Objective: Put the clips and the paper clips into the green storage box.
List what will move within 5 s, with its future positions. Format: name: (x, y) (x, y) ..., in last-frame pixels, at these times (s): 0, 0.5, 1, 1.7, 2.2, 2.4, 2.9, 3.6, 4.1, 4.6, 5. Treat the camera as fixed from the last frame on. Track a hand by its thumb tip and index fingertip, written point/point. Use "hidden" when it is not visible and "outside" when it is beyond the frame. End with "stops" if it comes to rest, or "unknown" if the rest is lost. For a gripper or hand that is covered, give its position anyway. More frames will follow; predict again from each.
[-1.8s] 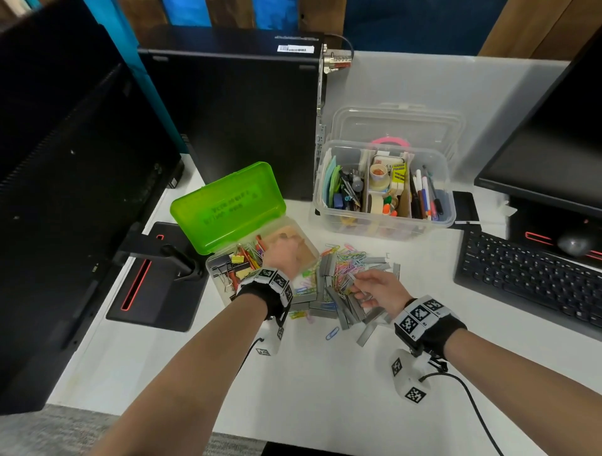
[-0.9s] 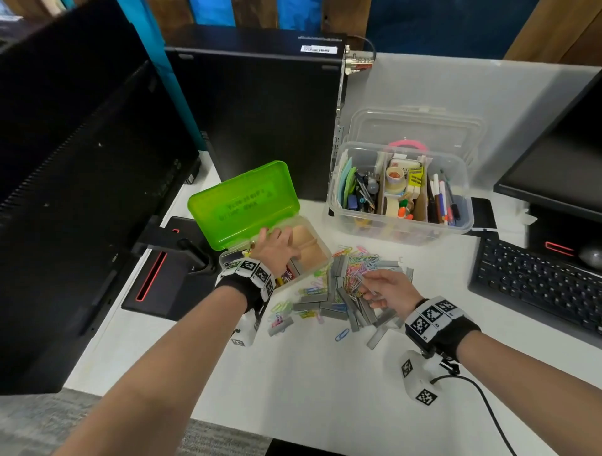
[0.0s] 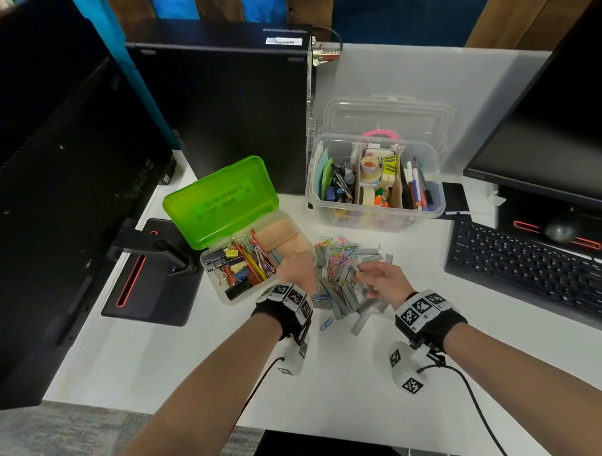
grey staple strip: (357, 269) (337, 261) (337, 261) (326, 256) (298, 246) (286, 249) (281, 258) stops
left hand: (309, 264)/(304, 264) (331, 260)/(326, 267) (333, 264)/(336, 268) (323, 252)/(325, 255) (275, 237)/(282, 235) (261, 245)/(270, 241) (268, 246)/(270, 249) (276, 254)/(273, 260) (322, 258)/(329, 254) (338, 265)/(338, 263) (336, 267)/(335, 267)
right hand: (356, 275)/(357, 268) (335, 265)/(337, 257) (338, 262)/(338, 254) (334, 274)/(326, 261) (301, 251)/(301, 248) (288, 251)/(294, 244) (293, 247)/(288, 246) (299, 259)/(293, 266) (365, 252)/(356, 253) (350, 299)/(358, 291) (357, 294)/(362, 293)

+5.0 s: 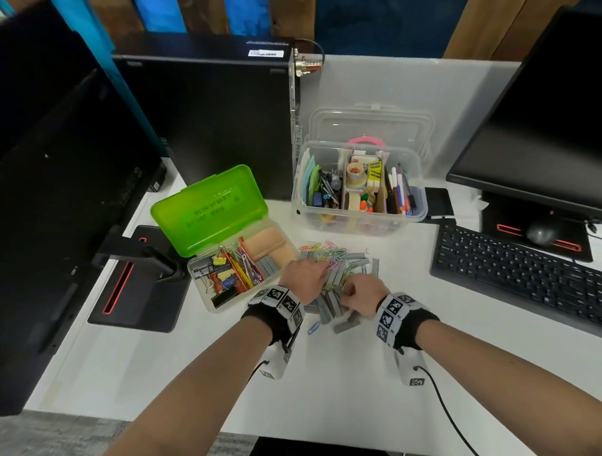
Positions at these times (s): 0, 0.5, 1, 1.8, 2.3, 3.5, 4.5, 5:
left hand: (322, 271)/(322, 271) (338, 295)/(345, 291) (334, 304)/(341, 296) (329, 307)/(334, 294) (329, 302)/(333, 292) (266, 247)/(262, 249) (254, 245)/(252, 246) (275, 252)/(271, 250)
right hand: (343, 297)/(348, 297) (361, 285)/(360, 287) (366, 286)/(365, 288) (357, 285)/(357, 286) (354, 286)/(354, 287) (289, 250)/(290, 249) (287, 260)/(286, 257) (274, 245)/(274, 238)

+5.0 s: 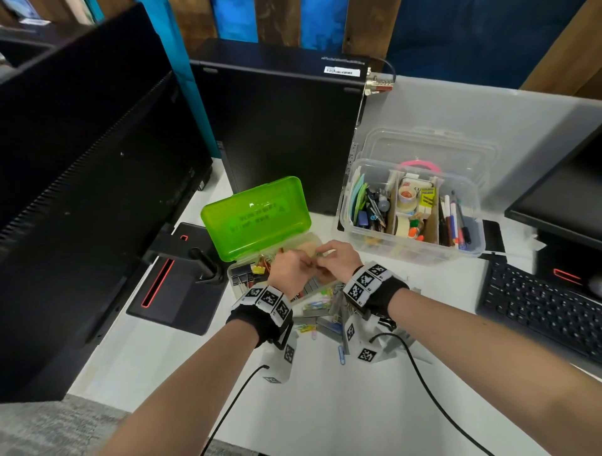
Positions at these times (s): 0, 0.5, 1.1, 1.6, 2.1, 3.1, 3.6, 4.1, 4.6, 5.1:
grey staple strip: (315, 257) (313, 275) (313, 276) (315, 277) (316, 278) (316, 278) hidden hidden hidden hidden
grey staple strip: hidden hidden hidden hidden hidden (348, 297) (331, 265) (303, 248) stops
grey staple strip: hidden hidden hidden hidden hidden (361, 309) (345, 283) (332, 265) (322, 270) (321, 273)
left hand: (316, 269)/(312, 266) (291, 261)/(299, 256) (293, 264)/(301, 260) (328, 278)/(328, 273) (356, 325)/(343, 327) (349, 312)/(339, 311) (334, 276)/(324, 281) (304, 257)/(297, 262) stops
right hand: (316, 262)/(316, 254) (322, 261)/(318, 251) (326, 269)/(322, 261) (347, 267)/(340, 261) (355, 330)/(363, 333) (368, 322)/(365, 316) (349, 293)/(341, 274) (335, 264)/(335, 253) (322, 261)/(316, 262) (324, 262)/(317, 262)

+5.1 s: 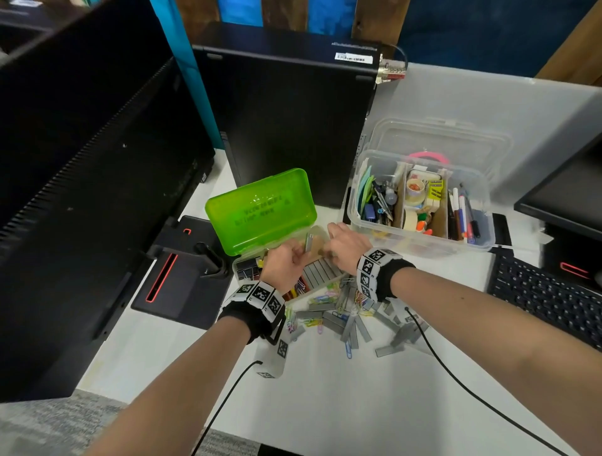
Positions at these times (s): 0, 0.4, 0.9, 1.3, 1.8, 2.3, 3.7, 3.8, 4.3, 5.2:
grey staple strip: (309, 243) (309, 244) (322, 248) (324, 251) (325, 259) hidden hidden hidden hidden (331, 263)
left hand: (308, 252)/(301, 257) (309, 252)/(302, 256) (324, 260)/(317, 265) (325, 261)/(319, 270) (336, 277)/(329, 270) (339, 274)/(338, 260) (332, 267)/(332, 255) (333, 268)/(332, 257) (338, 271)/(335, 254) (372, 291)/(373, 288)
right hand: (330, 257)/(323, 256) (329, 264)/(339, 261) (334, 247)/(328, 242) (331, 251)/(321, 242) (336, 250)/(330, 252) (335, 254)/(326, 249) (345, 263)/(337, 246) (344, 262)/(337, 247) (344, 261)/(340, 246) (402, 303)/(393, 305)

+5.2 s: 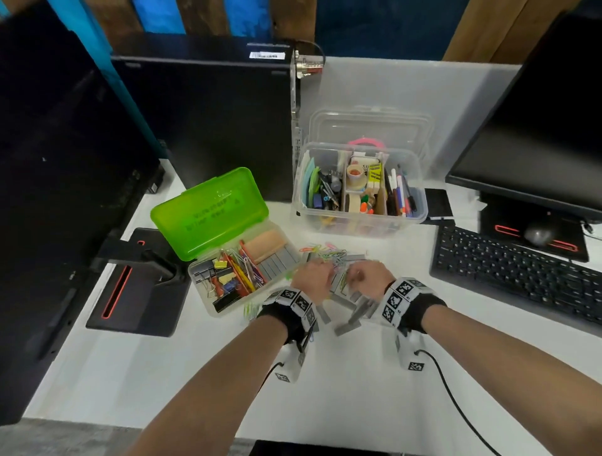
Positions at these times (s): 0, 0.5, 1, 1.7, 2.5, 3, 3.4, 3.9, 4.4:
grey staple strip: hidden hidden hidden (322, 268) (251, 242) (245, 244) (247, 246) (272, 250) (266, 270)
grey staple strip: hidden hidden hidden (336, 271) (267, 248) (265, 263) (263, 268) hidden hidden
left hand: (327, 274)/(328, 272) (333, 278)/(325, 269) (322, 278)/(320, 270) (328, 262)/(313, 266) (253, 246)/(254, 237) (246, 250)/(248, 240) (248, 250)/(250, 240) (277, 262)/(267, 252) (276, 287)/(254, 259)
right hand: (356, 281)/(347, 285) (346, 273)/(346, 275) (340, 281)/(350, 280) (337, 273)/(343, 285) (268, 256)/(263, 248) (267, 267)/(263, 258) (271, 264)/(263, 262) (272, 259)/(265, 254) (273, 261)/(266, 261)

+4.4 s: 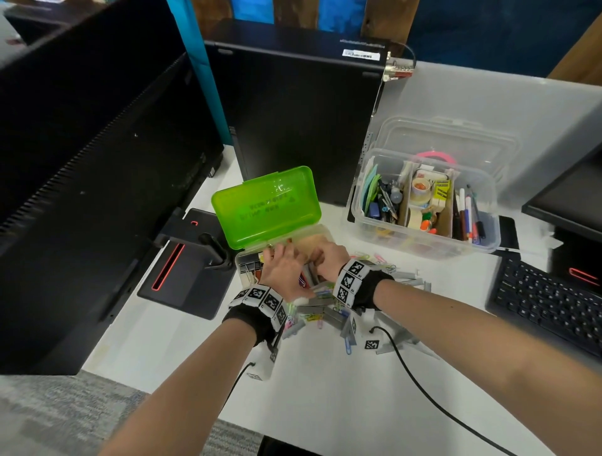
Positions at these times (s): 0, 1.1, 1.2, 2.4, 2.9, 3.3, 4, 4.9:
bunch of grey staple strips: hidden hidden hidden (371, 290) (373, 282) (364, 280) (364, 286) (354, 281)
left hand: (320, 291)/(301, 259) (351, 299)/(357, 294) (356, 308)/(358, 299) (368, 288)/(365, 282) (368, 282)/(367, 274) (361, 278)/(357, 267) (359, 282)/(356, 277) (362, 332)/(357, 306)
right hand: (321, 264)/(313, 263) (376, 290)/(369, 284) (374, 315)/(367, 310) (380, 295)/(379, 287) (382, 293)/(373, 285) (371, 294)/(365, 282) (366, 287)/(367, 293) (380, 287)/(383, 282)

